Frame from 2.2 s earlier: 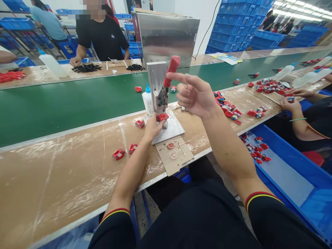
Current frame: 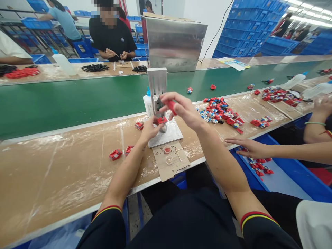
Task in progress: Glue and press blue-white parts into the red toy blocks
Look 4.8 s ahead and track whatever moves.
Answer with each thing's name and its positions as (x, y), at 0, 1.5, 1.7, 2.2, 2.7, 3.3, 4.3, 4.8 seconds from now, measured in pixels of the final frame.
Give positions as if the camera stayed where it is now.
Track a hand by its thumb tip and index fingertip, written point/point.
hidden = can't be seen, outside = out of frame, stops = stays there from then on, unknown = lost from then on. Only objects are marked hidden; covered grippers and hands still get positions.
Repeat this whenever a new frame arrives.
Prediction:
red-handled press lever: (172, 107) (168, 119) (168, 119) (168, 119) (168, 119) (163, 68) (160, 68) (160, 68)
red toy block with blue-white insert: (161, 121) (161, 122) (162, 122) (162, 121) (162, 121) (161, 122) (163, 146) (191, 126)
left hand: (163, 124)/(160, 122) (161, 127)/(160, 122) (161, 127)/(160, 122) (159, 128)/(161, 122) (163, 125)/(161, 122) (161, 125)/(159, 122) (162, 147)/(166, 137) (142, 148)/(141, 142)
right hand: (170, 101)/(162, 102) (181, 142)/(180, 138) (187, 149)/(186, 146) (187, 154)/(187, 150) (174, 141)/(175, 135) (170, 53)/(164, 52) (170, 146)/(165, 143) (193, 127)/(188, 130)

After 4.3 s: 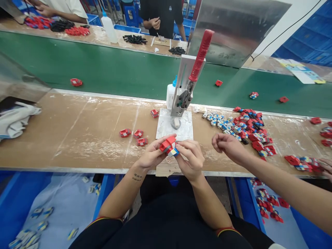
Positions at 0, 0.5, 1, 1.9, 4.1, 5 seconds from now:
red toy block with blue-white insert: (169, 145) (208, 135) (213, 104) (238, 103) stops
red toy block: (76, 82) (76, 82) (76, 82) (76, 82) hidden (127, 83)
left hand: (167, 148)/(176, 136) (149, 139)/(150, 133) (145, 152)/(144, 137) (129, 145)/(131, 141) (147, 123)/(144, 123) (133, 87)/(129, 83)
right hand: (176, 149)/(171, 146) (209, 139)/(202, 138) (234, 114)/(224, 117) (225, 106)/(229, 105) (193, 147)/(191, 150) (196, 149)/(193, 151)

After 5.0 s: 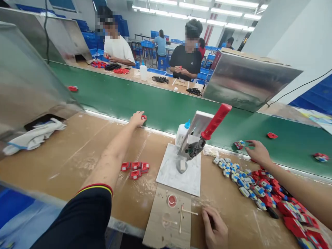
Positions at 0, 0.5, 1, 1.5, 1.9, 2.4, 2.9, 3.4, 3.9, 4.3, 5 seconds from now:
red toy block: (144, 118) (139, 164) (149, 233) (152, 231) (159, 204) outside (144, 208) (147, 197) (150, 195) (151, 195) (147, 193)
thin wooden glue swab: (172, 222) (172, 222) (172, 222) (172, 222) (172, 222) (172, 224) (168, 224) (171, 217) (171, 199) (172, 198) (169, 219)
left hand: (148, 119)/(146, 115) (142, 161)/(141, 148) (146, 233)/(152, 219) (148, 217)/(151, 207) (156, 190)/(153, 179) (167, 198)/(164, 177) (167, 200)/(166, 184) (166, 207)/(164, 192) (168, 211)/(165, 197) (167, 211)/(165, 197) (166, 201)/(164, 190)
right hand: (204, 214)/(200, 214) (197, 229)/(194, 222) outside/(190, 234) (193, 239)/(195, 226) (196, 214)/(195, 204) (174, 226)/(170, 226) (170, 228)/(166, 234) (176, 217)/(173, 223) (174, 200)/(176, 200) (174, 200)/(176, 200) (173, 217)/(171, 225)

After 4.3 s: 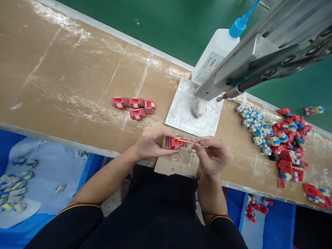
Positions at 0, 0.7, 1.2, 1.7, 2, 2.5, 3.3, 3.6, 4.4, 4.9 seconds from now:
red toy block: (174, 142) (172, 135) (174, 139) (174, 139) (173, 138) (171, 136) (173, 139) (173, 138) (172, 141) (172, 142)
thin wooden glue swab: (191, 142) (184, 160) (187, 142) (185, 143) (198, 147) (181, 159) (187, 145) (189, 144) stops
left hand: (181, 153)/(179, 139) (179, 143)/(178, 133) (180, 147)/(181, 137) (181, 147)/(181, 137) (179, 145)/(180, 136) (178, 141)/(178, 135) (178, 143)/(180, 138) (178, 143)/(179, 137) (178, 145)/(180, 138) (178, 146)/(180, 139)
right hand: (193, 144)/(198, 145) (187, 157)/(186, 164) (190, 143)/(194, 146) (187, 144)/(190, 147) (203, 148)/(206, 152) (184, 160)/(183, 168) (190, 145)/(193, 149) (192, 144)/(194, 150) stops

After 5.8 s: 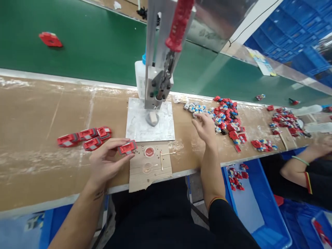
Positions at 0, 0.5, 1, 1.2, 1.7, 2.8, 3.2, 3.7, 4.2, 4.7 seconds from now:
red-handled press lever: (180, 24) (180, 24) (180, 24) (180, 24) (180, 24) (180, 24) (180, 24) (200, 6) (166, 126) (161, 131)
red toy block: (128, 147) (126, 146) (155, 170) (163, 171) (165, 175) (154, 134) (142, 115) (153, 113) stops
blue-white toy part: hidden (192, 113) (187, 158) (190, 163) (173, 175) (156, 138) hidden hidden hidden hidden
left hand: (133, 153)/(127, 146) (132, 149)/(126, 141) (160, 175)/(159, 162) (167, 175)/(166, 161) (173, 184)/(173, 163) (155, 146)/(156, 127) (144, 121)/(140, 111) (154, 118)/(151, 111) (154, 119)/(151, 111) (154, 119)/(154, 113)
right hand: (190, 121)/(189, 118) (191, 114)/(189, 114) (188, 168)/(186, 153) (190, 174)/(188, 157) (170, 177)/(171, 175) (158, 138)/(155, 128) (182, 111)/(187, 99) (160, 60)/(167, 6) (170, 117)/(162, 107) (172, 157)/(149, 145)

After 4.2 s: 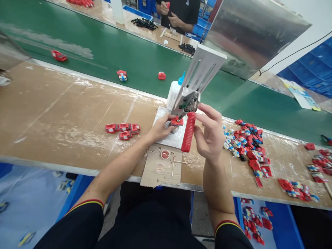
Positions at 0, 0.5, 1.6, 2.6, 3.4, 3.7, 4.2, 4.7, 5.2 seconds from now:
red-handled press lever: (189, 132) (186, 133) (185, 131) (182, 125) stops
red toy block: (59, 55) (59, 55) (59, 55) (59, 55) (59, 55) (59, 55) (59, 55) (124, 72) hidden
left hand: (175, 126)/(175, 120) (176, 127)/(177, 121) (175, 127)/(178, 121) (174, 127)/(177, 121) (172, 126)/(175, 119) (170, 124)/(173, 119) (125, 103)/(123, 98) (124, 81)/(124, 74) (137, 115)/(139, 116)
right hand: (194, 126)/(190, 117) (193, 153)/(173, 143) (184, 145)/(176, 149) (189, 152)/(185, 150) (189, 147)/(187, 143) (180, 134)/(182, 127) (194, 141)/(191, 139) (193, 143)/(191, 145) (194, 141)/(192, 142)

